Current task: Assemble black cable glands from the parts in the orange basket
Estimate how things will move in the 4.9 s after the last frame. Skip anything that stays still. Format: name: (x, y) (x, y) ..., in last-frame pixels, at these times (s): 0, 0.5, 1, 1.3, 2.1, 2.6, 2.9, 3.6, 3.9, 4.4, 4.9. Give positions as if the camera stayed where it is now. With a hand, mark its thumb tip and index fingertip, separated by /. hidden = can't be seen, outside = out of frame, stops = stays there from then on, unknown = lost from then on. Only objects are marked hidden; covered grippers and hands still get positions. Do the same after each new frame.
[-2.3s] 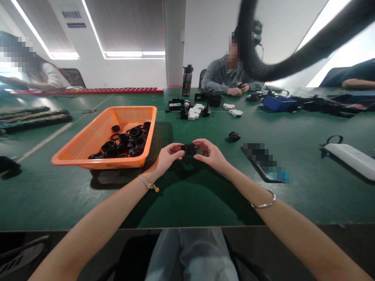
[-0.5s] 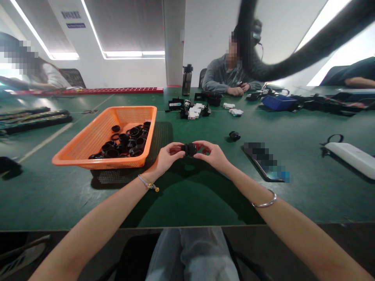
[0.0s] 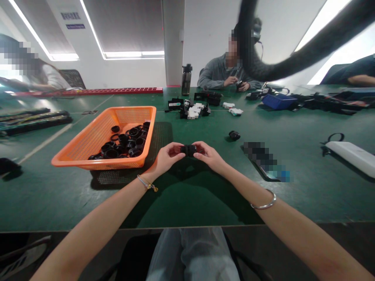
left hand: (185, 155)/(183, 148) (187, 153)/(186, 152) (187, 160)/(186, 151) (188, 160)/(185, 151) (186, 160)/(187, 153) (187, 161)/(187, 152) (187, 155)/(188, 155) (187, 161)/(187, 150) (188, 157)/(187, 152) (186, 156)/(186, 155) (185, 159)/(185, 149)
right hand: (192, 155)/(190, 148) (190, 156)/(186, 147) (190, 153)/(187, 152) (191, 149)/(191, 158) (190, 154)/(187, 153) (192, 147)/(190, 158) (188, 158)/(185, 147) (191, 149)/(193, 160) (192, 146)/(190, 157) (189, 157)/(185, 151) (190, 152)/(187, 153)

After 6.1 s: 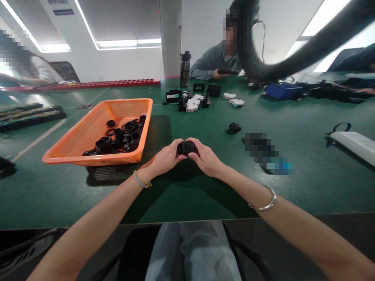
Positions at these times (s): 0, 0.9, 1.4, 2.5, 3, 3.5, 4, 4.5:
black cable gland: (186, 148) (186, 145) (187, 147) (187, 145) (188, 145) (187, 145) (206, 132) (231, 129)
left hand: (185, 155)/(183, 144) (187, 154)/(185, 140) (187, 152)/(185, 144) (187, 149)/(185, 141) (188, 150)/(186, 142) (187, 149)/(185, 141) (184, 147)/(181, 139) (189, 159)/(188, 157)
right hand: (188, 152)/(183, 144) (187, 144)/(184, 144) (187, 150)/(184, 143) (187, 145)/(185, 144) (188, 146)/(185, 142) (188, 146)/(186, 144) (205, 136)/(207, 130) (228, 133)/(236, 127)

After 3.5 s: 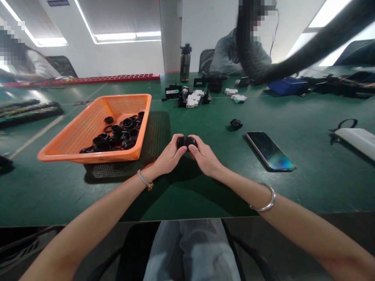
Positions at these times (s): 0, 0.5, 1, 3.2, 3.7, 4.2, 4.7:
black cable gland: (186, 142) (206, 129) (232, 125) stops
black threaded gland body: hidden hidden hidden hidden (158, 129) (187, 146) (189, 140)
left hand: (186, 146)/(185, 138) (184, 144)/(181, 136) (188, 157)/(187, 155) unknown
right hand: (188, 143)/(185, 141) (204, 133)/(207, 126) (228, 130)/(236, 123) (206, 139)/(203, 136) (199, 138)/(196, 138) (185, 148)/(185, 146) (191, 146)/(189, 137)

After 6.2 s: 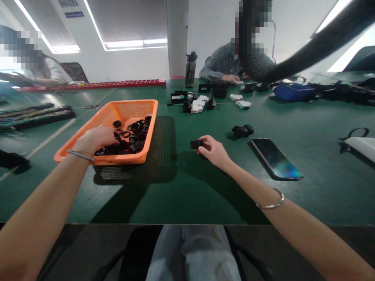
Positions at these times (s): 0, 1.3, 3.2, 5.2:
left hand: (126, 138)/(117, 138) (131, 130)/(134, 128) (117, 147)/(116, 149) unknown
right hand: (197, 148)/(198, 143) (198, 149)/(197, 144) (194, 152)/(190, 146) (193, 153)/(190, 151)

